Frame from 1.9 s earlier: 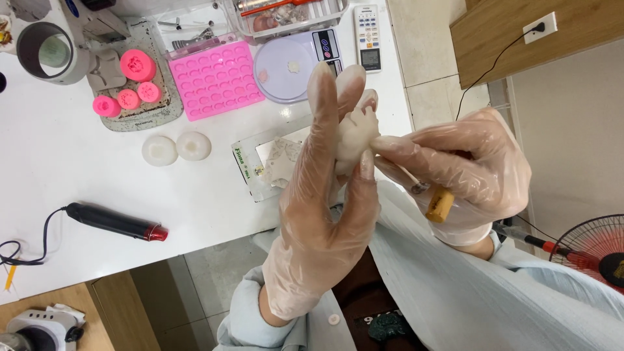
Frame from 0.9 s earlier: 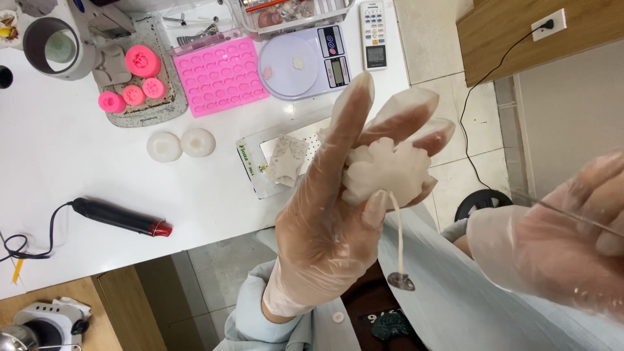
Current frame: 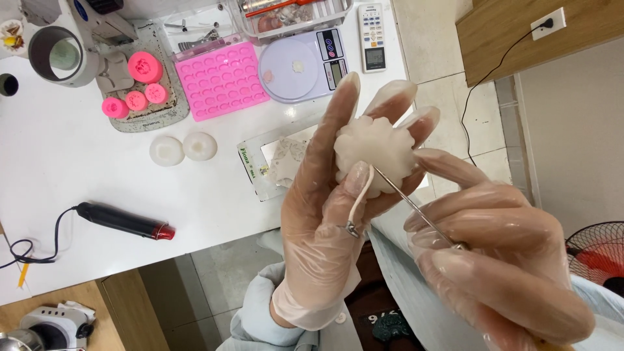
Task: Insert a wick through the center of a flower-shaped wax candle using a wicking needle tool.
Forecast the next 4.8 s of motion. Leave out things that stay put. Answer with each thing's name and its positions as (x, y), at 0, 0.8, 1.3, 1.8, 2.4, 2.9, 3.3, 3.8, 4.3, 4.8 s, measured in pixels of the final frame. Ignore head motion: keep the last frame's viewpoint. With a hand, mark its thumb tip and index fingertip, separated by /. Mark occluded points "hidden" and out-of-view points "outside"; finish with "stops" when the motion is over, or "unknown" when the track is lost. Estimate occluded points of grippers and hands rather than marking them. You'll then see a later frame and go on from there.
white flower-shaped wax candle: (375, 154) (380, 157) (380, 157) (380, 161) (386, 167) (387, 169) (387, 169) (389, 169) (382, 165) (397, 191)
wooden-handled wicking needle: (458, 248) (471, 245) (471, 239) (541, 231) (512, 214) (505, 209) (501, 211) (476, 205) (466, 195) (504, 161)
white wick with metal tab: (359, 201) (374, 208) (387, 213) (394, 215) (398, 227) (403, 224) (404, 220) (409, 212) (397, 205) (393, 235)
left hand: (360, 158)/(345, 81) (364, 168)/(347, 79) (368, 172)/(339, 85) (374, 177)/(344, 87) (380, 182)/(351, 99) (384, 185)/(355, 90) (391, 185)/(353, 104) (399, 193)/(363, 110) (388, 186)/(357, 109) (395, 204)/(388, 124)
right hand: (473, 276)/(451, 245) (429, 264)/(456, 242) (443, 262)/(465, 244) (462, 264)/(523, 220) (528, 260)/(529, 208) (522, 261)/(524, 199) (471, 268)/(496, 212) (424, 242)/(470, 216) (457, 259)/(463, 219) (601, 145)/(525, 143)

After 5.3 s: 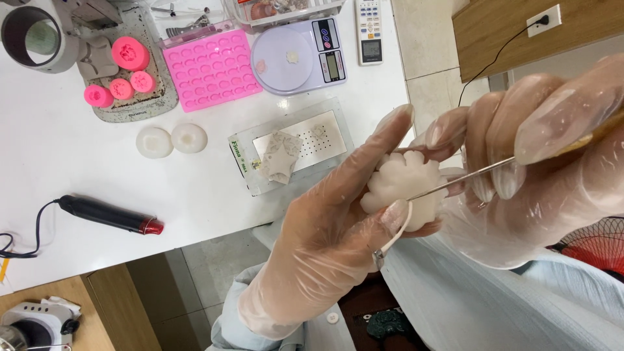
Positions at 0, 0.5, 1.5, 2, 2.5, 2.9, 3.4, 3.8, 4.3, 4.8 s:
white flower-shaped wax candle: (406, 189) (411, 191) (392, 167) (373, 144) (376, 143) (379, 146) (384, 162) (386, 163) (386, 168) (320, 117)
wooden-handled wicking needle: (517, 159) (518, 160) (467, 183) (493, 167) (488, 150) (492, 152) (498, 158) (510, 157) (516, 158) (428, 175)
white wick with metal tab: (400, 233) (404, 233) (405, 195) (359, 140) (370, 126) (370, 118) (395, 126) (409, 123) (421, 132) (363, 115)
left hand: (405, 203)/(399, 117) (406, 209)/(402, 120) (393, 185)/(377, 109) (341, 155)/(348, 92) (348, 155)/(349, 89) (366, 163)/(354, 94) (393, 199)/(350, 97) (405, 204)/(367, 103) (410, 220)/(371, 104) (289, 124)/(333, 61)
right hand: (616, 144)/(529, 148) (619, 135)/(531, 145) (451, 196)/(465, 188) (429, 185)/(488, 190) (592, 187)/(477, 146) (591, 189)/(481, 147) (608, 192)/(498, 157) outside/(504, 167) outside/(511, 160) (406, 198)/(396, 172)

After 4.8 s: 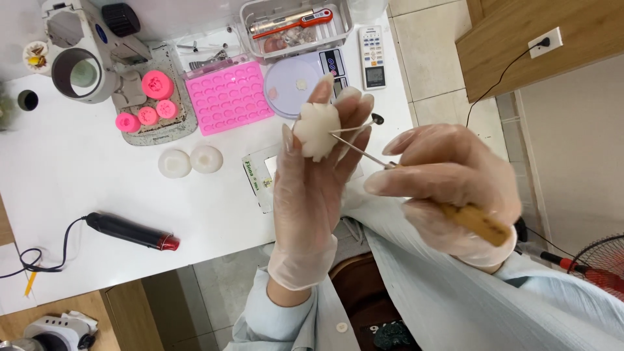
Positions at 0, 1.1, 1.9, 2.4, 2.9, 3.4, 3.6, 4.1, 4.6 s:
white flower-shaped wax candle: (317, 131) (293, 117) (298, 124) (312, 129) (327, 128) stops
wooden-handled wicking needle: (409, 177) (358, 186) (377, 192) (460, 195) (438, 178) (437, 177) (436, 176) (432, 177) (412, 195)
white wick with metal tab: (354, 128) (320, 132) (325, 148) (344, 154) (356, 156) stops
left hand: (288, 134)/(329, 84) (257, 103)/(302, 89) (256, 113)/(299, 101) (274, 113)/(323, 94) (290, 112)/(339, 89) (291, 111)/(343, 89) (292, 113)/(344, 91) stops
right hand: (391, 197)/(383, 176) (359, 199)/(337, 177) (377, 201)/(373, 189) (519, 230)/(475, 181) (469, 203)/(440, 165) (466, 204)/(437, 164) (464, 202)/(437, 162) (451, 202)/(426, 166) (397, 203)/(395, 179)

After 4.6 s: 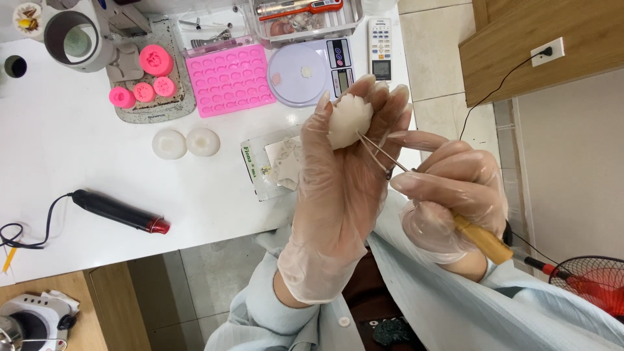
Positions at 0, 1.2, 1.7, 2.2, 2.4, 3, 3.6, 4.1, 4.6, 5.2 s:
white flower-shaped wax candle: (349, 121) (344, 123) (344, 124) (326, 118) (279, 128) (252, 136) (332, 154) (340, 153) (343, 155) (342, 145)
wooden-handled wicking needle: (431, 196) (443, 176) (446, 171) (448, 181) (426, 125) (321, 149) (379, 155) (403, 118) (420, 121) (436, 126)
white wick with metal tab: (374, 156) (372, 154) (372, 155) (353, 143) (306, 148) (277, 157) (334, 185) hidden hidden hidden
left hand: (315, 100)/(366, 85) (310, 105)/(358, 89) (310, 105)/(358, 92) (294, 104)/(341, 88) (248, 115)/(283, 95) (225, 128)/(255, 106) (368, 163)/(330, 111) (365, 154)/(320, 101) (373, 157)/(326, 104) (381, 154)/(342, 85)
right hand: (417, 203)/(413, 179) (463, 192)/(435, 171) (467, 168)/(433, 157) (467, 211)/(440, 185) (414, 125)/(417, 116) (324, 165)/(320, 152) (379, 147)/(368, 142) (394, 126)/(401, 116) (416, 129)/(427, 121) (443, 132)/(448, 130)

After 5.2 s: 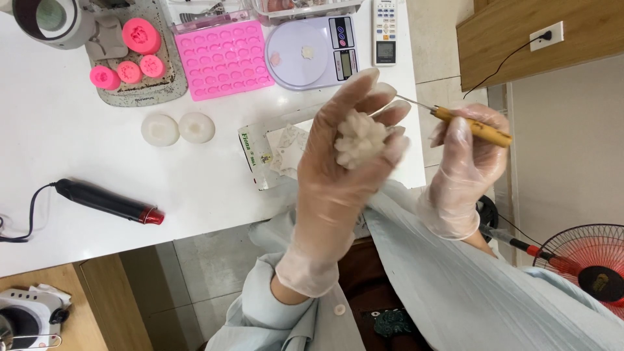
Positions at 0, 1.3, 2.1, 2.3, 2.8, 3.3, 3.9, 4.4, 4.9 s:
white flower-shaped wax candle: (360, 139) (363, 137) (360, 136) (369, 138) (352, 130) (351, 139) (369, 148) (364, 134) (341, 143)
wooden-handled wicking needle: (449, 116) (458, 194) (476, 201) (506, 220) (414, 190) (439, 178) (484, 149) (463, 147) (449, 149)
white wick with metal tab: hidden (371, 174) (362, 167) (365, 173) (362, 162) (366, 158) (419, 163) (428, 157) (388, 154)
left hand: (404, 149)/(362, 72) (337, 111)/(398, 93) (315, 110)/(381, 93) (347, 129)/(392, 91) (319, 125)/(353, 89) (325, 143)/(317, 84) (420, 192)/(413, 135) (413, 160)/(414, 152) (375, 167)/(369, 165)
right hand: (456, 122)/(461, 120) (480, 227)/(458, 196) (511, 246)/(484, 202) (561, 270)/(517, 205) (359, 192)/(424, 201) (364, 180)/(416, 189) (432, 150)/(479, 150) (470, 143)/(452, 137) (393, 152)/(438, 151)

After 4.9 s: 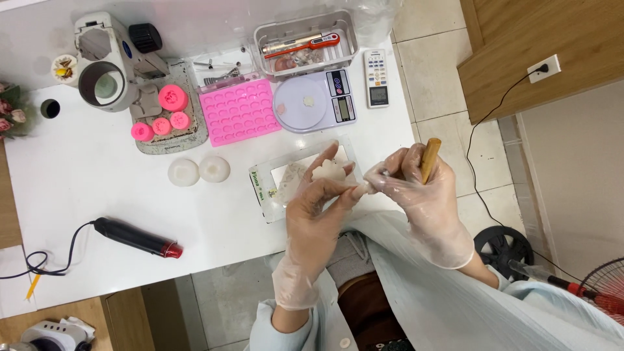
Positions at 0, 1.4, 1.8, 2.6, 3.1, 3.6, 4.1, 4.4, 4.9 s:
white flower-shaped wax candle: (330, 174) (359, 170) (324, 185) (125, 338) outside outside outside outside outside
wooden-handled wicking needle: (425, 175) (446, 238) (418, 235) (181, 307) outside outside outside outside outside
white wick with metal tab: (371, 181) (385, 191) (357, 205) (156, 326) outside outside outside hidden hidden
left hand: (360, 193)/(355, 192) (379, 188)/(390, 169) (335, 200)/(339, 191) (136, 330)/(135, 326) outside outside outside outside outside
right hand: (377, 180)/(415, 178) (394, 204)/(432, 222) (365, 210)/(408, 219) (168, 323)/(146, 303) outside outside outside outside outside/(2, 349)

